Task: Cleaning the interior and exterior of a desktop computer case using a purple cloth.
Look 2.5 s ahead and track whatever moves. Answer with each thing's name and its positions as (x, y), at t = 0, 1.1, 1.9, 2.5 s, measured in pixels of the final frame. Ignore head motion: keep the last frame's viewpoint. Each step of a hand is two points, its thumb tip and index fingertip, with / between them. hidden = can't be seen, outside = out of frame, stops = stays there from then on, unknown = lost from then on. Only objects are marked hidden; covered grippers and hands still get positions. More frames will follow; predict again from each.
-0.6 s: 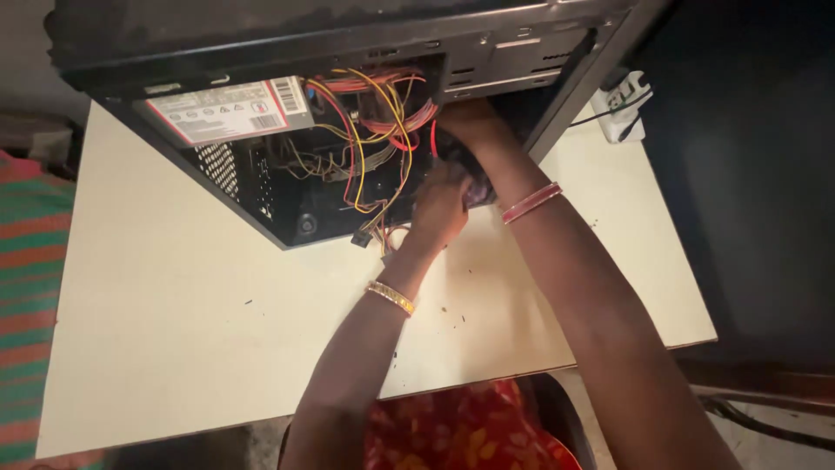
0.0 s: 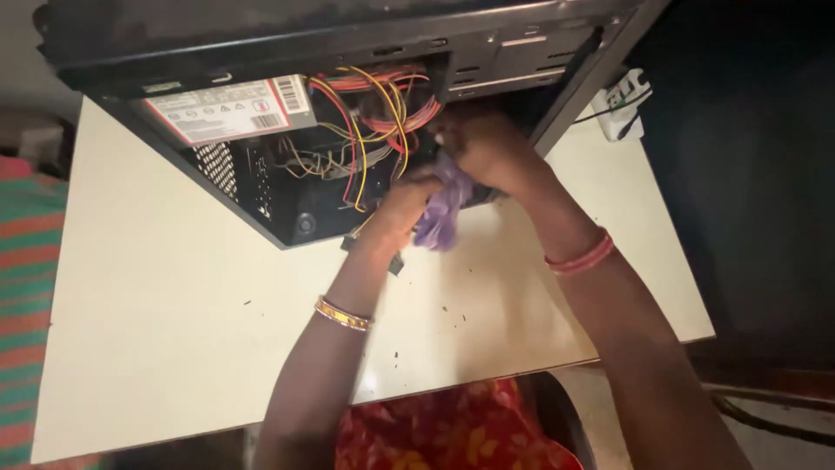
purple cloth: (442, 206) (429, 216) (400, 241) (430, 232)
left hand: (443, 192)/(451, 187) (328, 212)/(329, 208) (381, 265)/(386, 246) (426, 264)/(419, 216)
right hand: (445, 140)/(440, 131) (444, 216)/(421, 207) (464, 214)/(458, 203) (447, 268)/(422, 198)

